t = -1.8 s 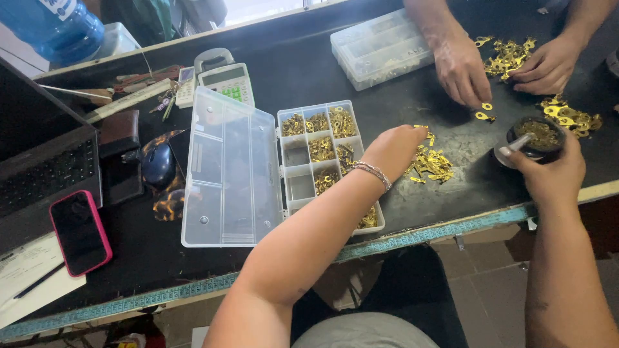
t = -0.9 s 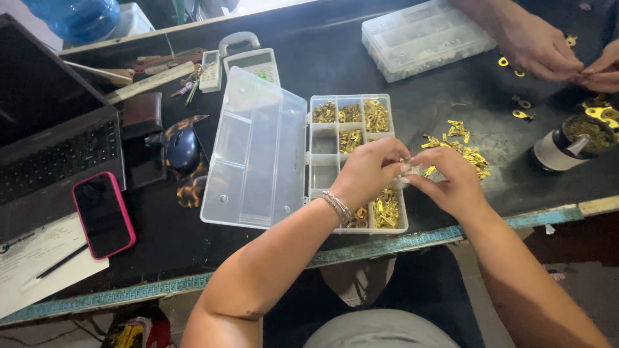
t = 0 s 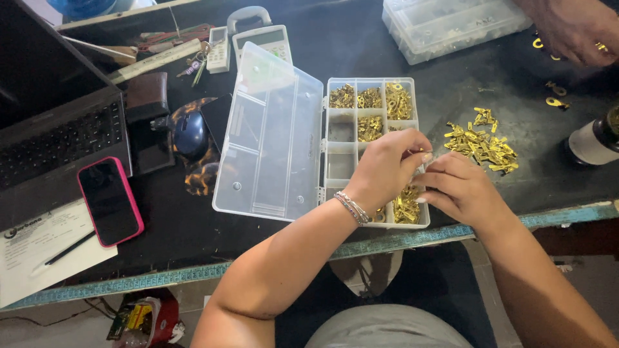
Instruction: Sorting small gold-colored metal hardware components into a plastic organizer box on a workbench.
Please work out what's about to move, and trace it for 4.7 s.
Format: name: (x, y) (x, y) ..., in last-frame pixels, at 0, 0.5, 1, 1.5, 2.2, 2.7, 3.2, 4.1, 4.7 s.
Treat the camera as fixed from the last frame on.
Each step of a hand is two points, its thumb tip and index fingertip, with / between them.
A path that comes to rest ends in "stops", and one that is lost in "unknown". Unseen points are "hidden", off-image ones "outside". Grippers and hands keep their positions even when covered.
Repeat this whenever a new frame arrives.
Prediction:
small cluster of gold terminals: hidden hidden hidden hidden hidden (470, 154) (420, 184) (447, 180) (446, 177)
left hand: (425, 157)/(428, 147) (425, 161)/(428, 152) (424, 163)/(427, 155) (426, 165)/(430, 159) (398, 174)/(396, 164) (397, 165)/(403, 168) (408, 163)/(404, 166) (444, 183)/(445, 174) (446, 181)/(445, 175)
right hand: (415, 194)/(412, 180) (420, 183)/(423, 172) (422, 184)/(419, 179) (454, 158)/(455, 146) (465, 157)/(470, 143) (465, 153)/(466, 146) (418, 186)/(418, 182) (445, 175)/(445, 169) (447, 178)/(446, 173)

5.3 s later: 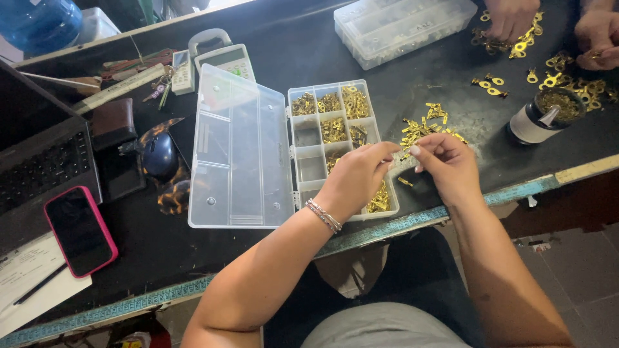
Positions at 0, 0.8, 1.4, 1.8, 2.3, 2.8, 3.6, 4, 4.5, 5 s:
small cluster of gold terminals: (403, 154) (402, 160) (399, 157) (405, 158) (397, 167) (397, 166) (386, 176) hidden hidden hidden
small gold terminal: (405, 182) (405, 182) (405, 182) (405, 182) (405, 182) (405, 182) (405, 182) (405, 182) (388, 195) hidden
left hand: (389, 166)/(398, 150) (392, 160)/(394, 156) (385, 154)/(387, 152) (376, 162)/(378, 163) (395, 169)/(390, 166) (392, 165)/(386, 164) (372, 161)/(380, 157) (365, 159)/(376, 151) (362, 158)/(376, 148) (357, 158)/(378, 142)
right hand: (414, 149)/(419, 143) (407, 164)/(412, 154) (411, 157)/(416, 149) (409, 157)/(417, 150) (400, 173)/(402, 161) (400, 171)/(403, 159) (391, 180)/(388, 172) (409, 188)/(414, 173) (387, 199)/(390, 192) (423, 145)/(424, 132)

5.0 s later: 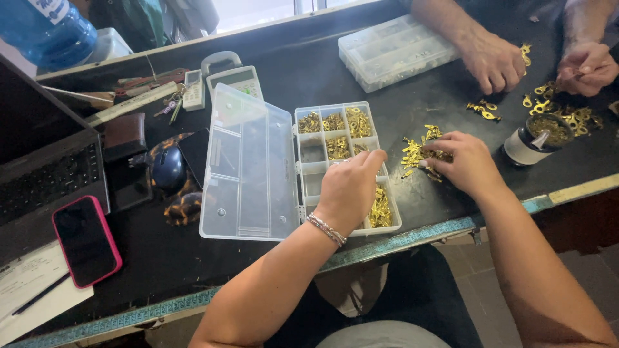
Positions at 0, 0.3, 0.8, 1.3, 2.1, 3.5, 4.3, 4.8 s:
small gold terminal: hidden (436, 145) (403, 180) (406, 181) (395, 199) hidden hidden hidden
small bunch of gold terminals: hidden hidden hidden hidden hidden (452, 163) (405, 182) (405, 177)
left hand: (362, 172)/(382, 158) (366, 175)/(384, 162) (396, 184)/(397, 174) (393, 187)/(393, 184) (384, 197)/(380, 193) (380, 175)/(390, 175) (397, 180)/(397, 178) (390, 177)/(389, 176)
right hand: (424, 162)/(424, 150) (438, 147)/(438, 144) (408, 180)/(407, 183) (421, 178)/(418, 176) (398, 202)/(397, 197) (452, 167)/(454, 162) (406, 187)/(403, 184) (418, 179)/(412, 179)

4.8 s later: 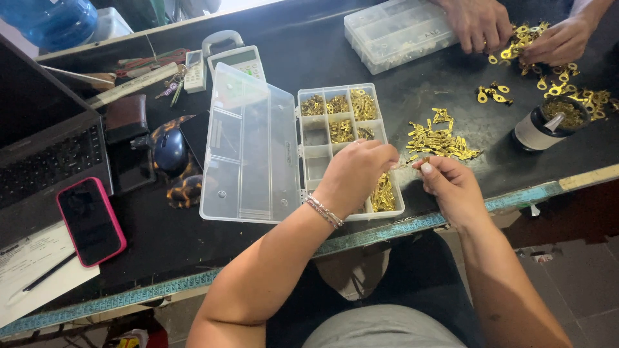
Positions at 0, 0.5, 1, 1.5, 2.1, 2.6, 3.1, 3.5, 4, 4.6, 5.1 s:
small bunch of gold terminals: (410, 162) (416, 166) (415, 169) (408, 175) (405, 177) (402, 182) (401, 182) (405, 189) (409, 183) (416, 175) (419, 172)
left hand: (395, 161)/(393, 161) (382, 167)/(377, 172) (414, 173)/(410, 160) (407, 171)/(399, 169) (388, 167)/(384, 158) (405, 171)/(398, 170) (405, 168)/(399, 170) (409, 164)/(403, 168) (409, 172)/(386, 164) (410, 183)/(396, 182) (407, 174)/(399, 178)
right hand: (423, 165)/(418, 164) (422, 165)/(416, 165) (411, 171)/(406, 169) (405, 180)/(403, 177) (408, 179)/(405, 176) (400, 185)/(402, 180) (399, 186)/(400, 180) (406, 191)/(405, 187) (411, 183)/(411, 176) (413, 180)/(413, 173) (424, 172)/(419, 168)

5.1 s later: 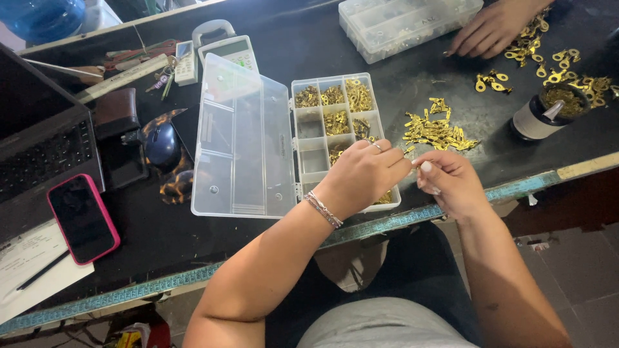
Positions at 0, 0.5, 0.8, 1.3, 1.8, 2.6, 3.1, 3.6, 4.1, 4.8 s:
small bunch of gold terminals: (416, 164) (414, 161) (418, 161) (413, 169) (412, 175) (392, 182) hidden hidden hidden hidden
left hand: (404, 167)/(395, 171) (401, 163)/(393, 160) (371, 169)/(369, 171) (410, 173)/(400, 168) (410, 182)/(411, 177) (379, 158)/(375, 161) (389, 150)/(388, 146) (431, 263)/(448, 237) (409, 254)/(420, 229) (324, 295)/(323, 265)
right hand: (421, 165)/(416, 160) (425, 161)/(415, 156) (425, 158)/(414, 154) (425, 167)/(415, 161) (423, 176)/(415, 170) (395, 190)/(393, 167) (441, 208)/(435, 184) (515, 211)/(523, 176) (529, 199)/(527, 175) (543, 181)/(543, 168)

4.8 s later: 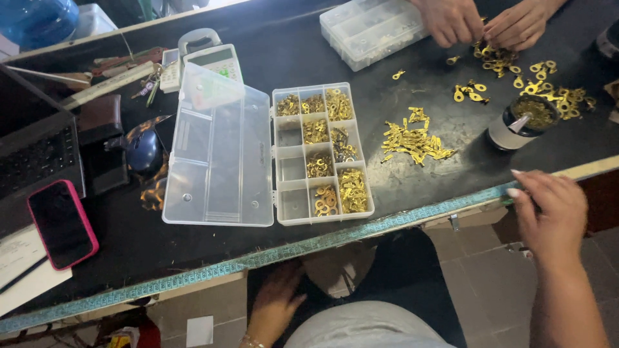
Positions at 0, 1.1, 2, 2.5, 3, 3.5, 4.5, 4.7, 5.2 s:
clear plastic organizer box with hinged lid: (276, 156) (276, 156) (278, 117) (286, 112) (287, 115) (285, 122) (313, 135) (311, 136) (302, 137)
pile of small gold terminals: (415, 140) (415, 140) (410, 140) (402, 134) (418, 121) (432, 116) (433, 130) stops
small gold terminal: hidden hidden hidden hidden hidden hidden (444, 145) (446, 149) (385, 153)
left hand: (304, 298)/(303, 269) (257, 242)/(254, 227) (224, 142)/(230, 134) (237, 135)/(217, 132) (228, 124)/(226, 124) (222, 128)/(222, 128) (245, 123)/(223, 104) (239, 124)/(220, 102) (288, 155)/(286, 144)
right hand: (514, 187)/(514, 175) (436, 161)/(440, 141) (437, 157)/(436, 145) (375, 148)/(402, 103) (416, 125)/(420, 105) (407, 135)/(410, 120) (446, 146)/(447, 141) (448, 144)/(450, 144) (394, 151)/(394, 151)

